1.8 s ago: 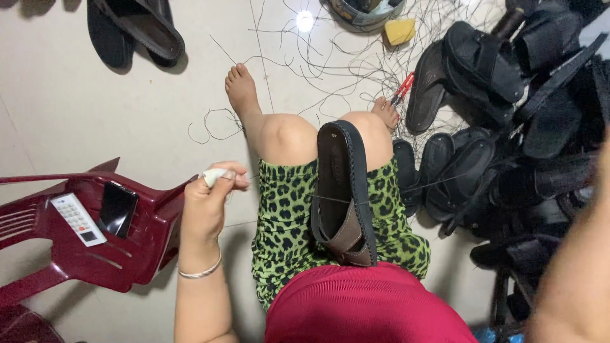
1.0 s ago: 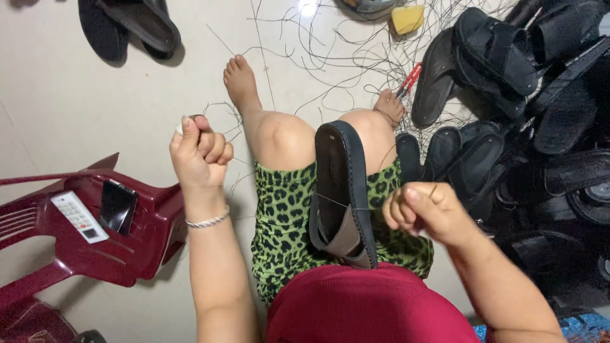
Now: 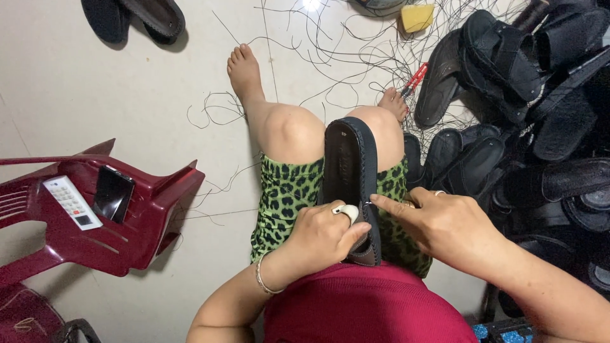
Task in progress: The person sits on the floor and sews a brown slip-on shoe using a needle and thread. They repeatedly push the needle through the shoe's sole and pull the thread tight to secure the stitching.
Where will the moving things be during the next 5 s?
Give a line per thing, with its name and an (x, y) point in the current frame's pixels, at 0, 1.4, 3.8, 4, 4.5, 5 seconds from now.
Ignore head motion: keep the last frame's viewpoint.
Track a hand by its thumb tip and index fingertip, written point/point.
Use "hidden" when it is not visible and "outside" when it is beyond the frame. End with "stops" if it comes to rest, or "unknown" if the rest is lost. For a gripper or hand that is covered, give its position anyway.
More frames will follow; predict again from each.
stitching awl needle: (369, 203) (377, 202) (379, 195) (367, 197) (372, 197) (368, 193)
dark sewing thread: hidden (367, 200) (334, 194) (337, 195) (357, 199) (354, 194)
left hand: (369, 227)/(338, 235) (354, 209)/(354, 199) (178, 150)/(162, 157) (310, 187)/(284, 144) (365, 220)/(352, 157) (357, 238)/(366, 220)
right hand: (403, 214)/(380, 202) (405, 209)/(393, 189) (406, 214)/(383, 185) (395, 212)/(371, 190) (405, 214)/(374, 189) (380, 198)/(374, 174)

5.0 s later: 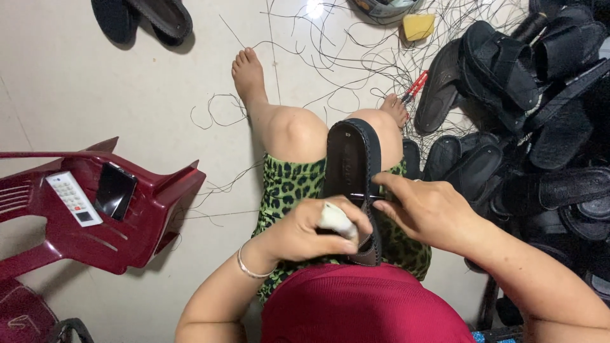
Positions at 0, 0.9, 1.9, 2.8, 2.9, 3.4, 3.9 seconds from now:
stitching awl needle: (369, 196) (464, 223) (413, 206) hidden hidden hidden hidden
dark sewing thread: (356, 197) (353, 196) (365, 201) (361, 201) (358, 197) (346, 197) (341, 195)
left hand: (359, 241)/(367, 223) (343, 192)/(343, 174) (349, 214)/(348, 197) (319, 208)/(337, 205) (299, 187)/(334, 190) (218, 121)/(255, 121) (174, 156)/(171, 163)
right hand: (381, 201)/(375, 178) (438, 229)/(431, 237) (385, 210)/(382, 209) (444, 174)/(447, 148) (396, 201)/(396, 169) (429, 160)/(423, 188) (431, 203)/(420, 162)

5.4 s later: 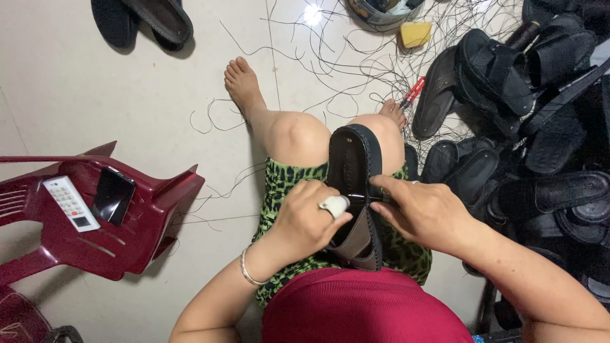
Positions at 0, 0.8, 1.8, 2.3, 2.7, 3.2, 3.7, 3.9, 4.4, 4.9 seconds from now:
stitching awl needle: (372, 198) (451, 201) hidden hidden hidden (374, 194) (374, 192) (371, 192) (363, 190) (363, 184)
dark sewing thread: (354, 197) (358, 193) (378, 190) (312, 171) (391, 194) (339, 192) (336, 190) (334, 189) (331, 187) (345, 183)
left hand: (351, 209)/(337, 208) (340, 187)/(340, 177) (300, 224)/(289, 232) (179, 89)/(214, 91) (286, 128)/(342, 164) (222, 150)/(209, 135) (370, 208)/(364, 152) (365, 208)/(362, 150) (202, 136)/(186, 125) (348, 221)/(348, 214)
right hand: (377, 202)/(373, 179) (455, 207)/(433, 166) (590, 107)/(595, 100) (399, 220)/(386, 229) (407, 194)/(395, 202) (402, 212)/(379, 186) (415, 213)/(381, 187) (379, 196)/(374, 186) (374, 191)/(376, 183) (373, 188)/(368, 174)

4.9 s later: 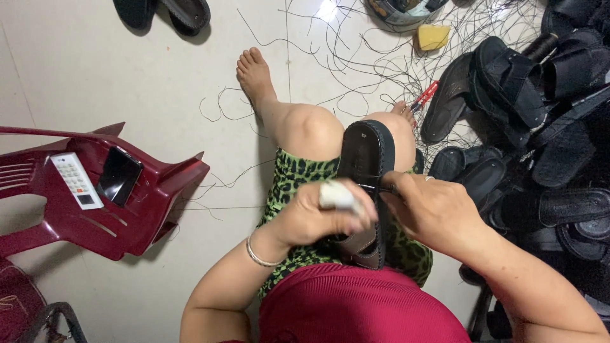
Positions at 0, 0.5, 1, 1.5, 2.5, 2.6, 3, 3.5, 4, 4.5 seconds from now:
brown slip-on sandal with black sole: (363, 191) (361, 193) (372, 193) (376, 197) stops
stitching awl needle: (378, 189) (467, 198) (469, 210) (471, 227) (598, 171) (609, 166) outside (572, 164) (466, 185) (390, 190)
dark sewing thread: (363, 187) (366, 184) (407, 186) (367, 188) (375, 203) (364, 201) (396, 196) (345, 167) (413, 136) (364, 187)
left hand: (364, 226)/(365, 219) (270, 143)/(273, 140) (376, 182)/(359, 193) (344, 175)/(345, 163) (365, 206)/(367, 192) (376, 211)/(377, 197) (332, 222)/(312, 230) (256, 84)/(298, 87) (285, 154)/(291, 160) (353, 182)/(336, 135)
right hand: (388, 194)/(385, 179) (462, 209)/(446, 175) (442, 189)/(433, 205) (446, 225)/(443, 242) (394, 213)/(379, 208) (377, 209)/(368, 200) outside (415, 206)/(396, 222) (426, 191)/(431, 163) (416, 201)/(398, 187)

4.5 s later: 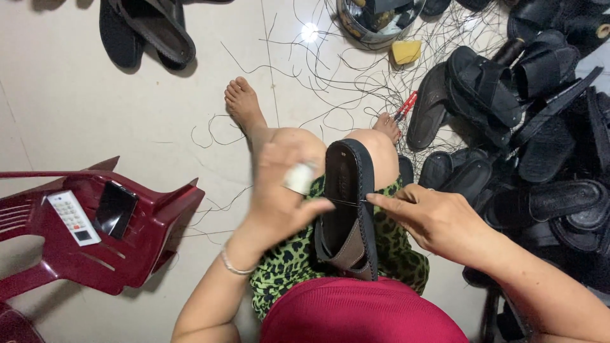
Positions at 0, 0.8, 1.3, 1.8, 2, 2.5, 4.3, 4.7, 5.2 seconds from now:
stitching awl needle: (368, 202) (369, 203) (355, 194) (360, 197) (363, 193) hidden hidden (366, 197) (356, 193)
dark sewing thread: (343, 202) (353, 202) (352, 200) (351, 197) (354, 193) (363, 203) (338, 197) (343, 196) (265, 156)
left hand: (332, 198)/(310, 155) (362, 220)/(362, 163) (360, 217)/(357, 164) (342, 211)/(346, 199) (351, 205)/(355, 193) (343, 192)/(343, 189) (186, 152)/(193, 170) (335, 203)/(313, 143) (360, 216)/(352, 155)
right hand: (394, 211)/(374, 198) (404, 209)/(379, 199) (368, 199)/(371, 190) (372, 200)/(363, 181) (385, 205)/(372, 190) (395, 220)/(401, 240) (421, 194)/(408, 156) (398, 214)/(370, 193) (370, 197)/(368, 190)

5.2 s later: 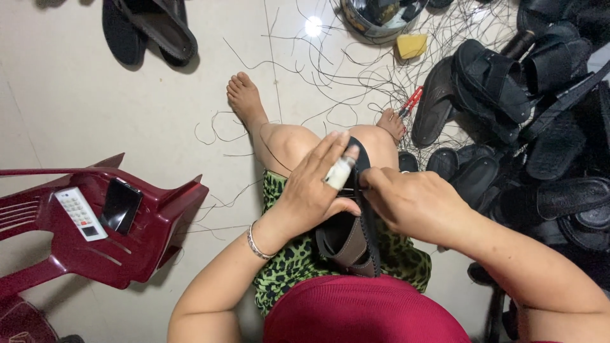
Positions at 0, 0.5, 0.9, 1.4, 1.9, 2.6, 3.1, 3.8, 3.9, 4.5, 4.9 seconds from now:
stitching awl needle: (359, 189) (361, 187) (479, 153) (370, 190) (361, 188) hidden hidden hidden hidden hidden (382, 185)
dark sewing thread: (267, 151) (344, 186) (348, 191) (272, 147) (352, 190) (371, 187) (350, 197) (307, 163) (288, 157) (396, 183) (336, 187)
left hand: (363, 212)/(355, 150) (344, 185)/(344, 176) (308, 167)/(312, 158) (353, 201)/(333, 218) (353, 221)/(342, 225) (350, 191)/(343, 181) (335, 185)/(337, 190) (241, 158)/(272, 168) (166, 129)/(201, 125) (340, 173)/(335, 162) (196, 151)/(184, 155)
right hand: (373, 194)/(372, 186) (378, 192)/(369, 173) (476, 168)/(454, 148) (398, 198)/(375, 187) (375, 193)/(373, 181) (424, 191)/(407, 182) (380, 215)/(360, 207) (385, 196)/(381, 169) (387, 204)/(380, 198) (400, 189)/(383, 192) (410, 205)/(388, 178)

